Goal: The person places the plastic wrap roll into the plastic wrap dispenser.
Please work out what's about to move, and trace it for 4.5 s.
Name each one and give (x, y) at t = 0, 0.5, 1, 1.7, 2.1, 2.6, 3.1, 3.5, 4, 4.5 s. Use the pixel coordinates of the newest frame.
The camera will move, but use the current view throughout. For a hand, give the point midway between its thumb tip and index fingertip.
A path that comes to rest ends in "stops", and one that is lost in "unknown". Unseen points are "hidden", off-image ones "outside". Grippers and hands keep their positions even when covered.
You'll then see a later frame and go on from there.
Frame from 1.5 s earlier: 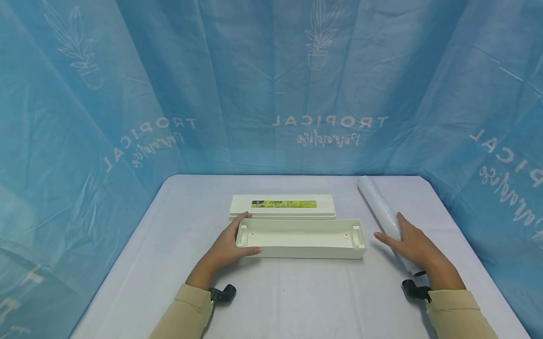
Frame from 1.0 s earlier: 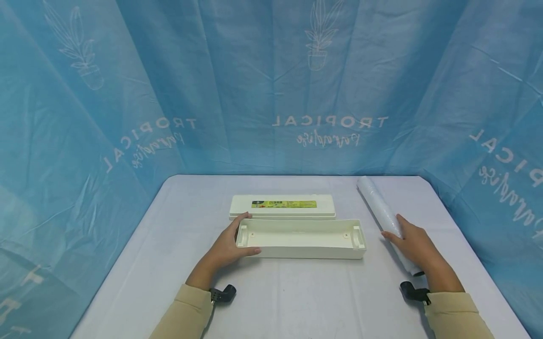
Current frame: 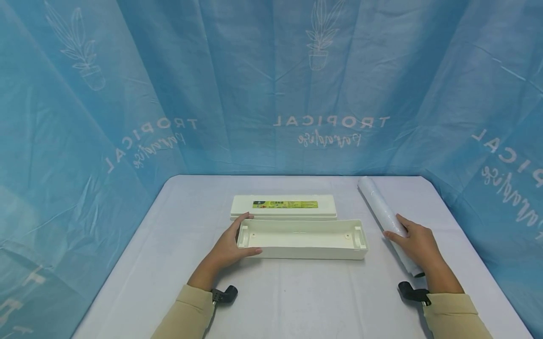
plastic wrap roll: (389, 223) (388, 223) (387, 221) (384, 218) (381, 217) (376, 216) (371, 217) (367, 216) (363, 215) (356, 215)
right hand: (385, 225) (385, 224) (384, 223) (381, 219) (379, 218) (373, 216) (368, 217) (365, 216) (361, 215) (355, 215)

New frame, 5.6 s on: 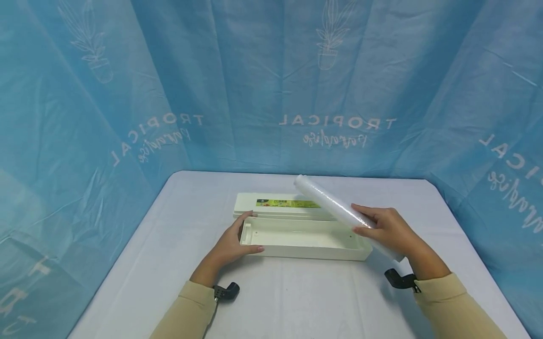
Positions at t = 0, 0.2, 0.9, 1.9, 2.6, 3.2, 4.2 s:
plastic wrap roll: (348, 217) (346, 217) (340, 218) (334, 218) (329, 216) (323, 220) (313, 223)
right hand: (346, 217) (344, 218) (339, 220) (336, 219) (331, 219) (326, 221) (318, 224)

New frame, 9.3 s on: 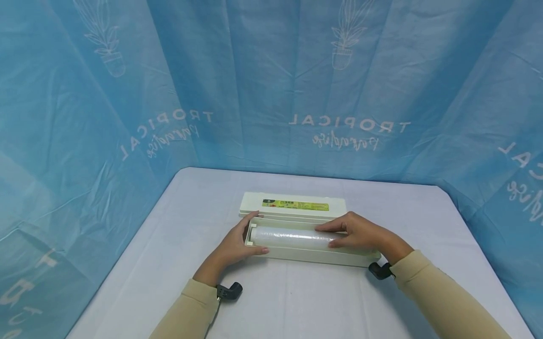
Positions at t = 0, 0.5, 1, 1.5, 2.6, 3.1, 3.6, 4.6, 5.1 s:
right hand: (315, 238) (317, 237) (323, 238) (330, 238) (348, 235) (355, 233) (360, 235) (358, 240) (357, 240)

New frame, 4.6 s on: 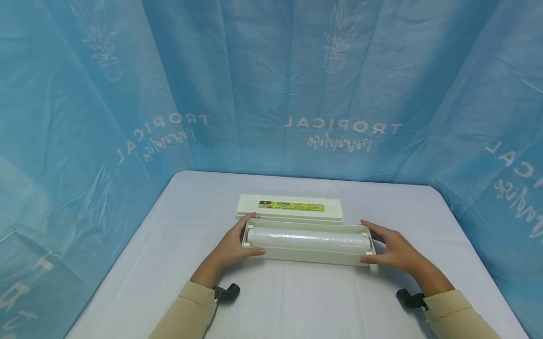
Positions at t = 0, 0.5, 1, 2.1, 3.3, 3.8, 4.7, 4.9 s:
left hand: (255, 229) (253, 225) (244, 211) (244, 200) (248, 203) stops

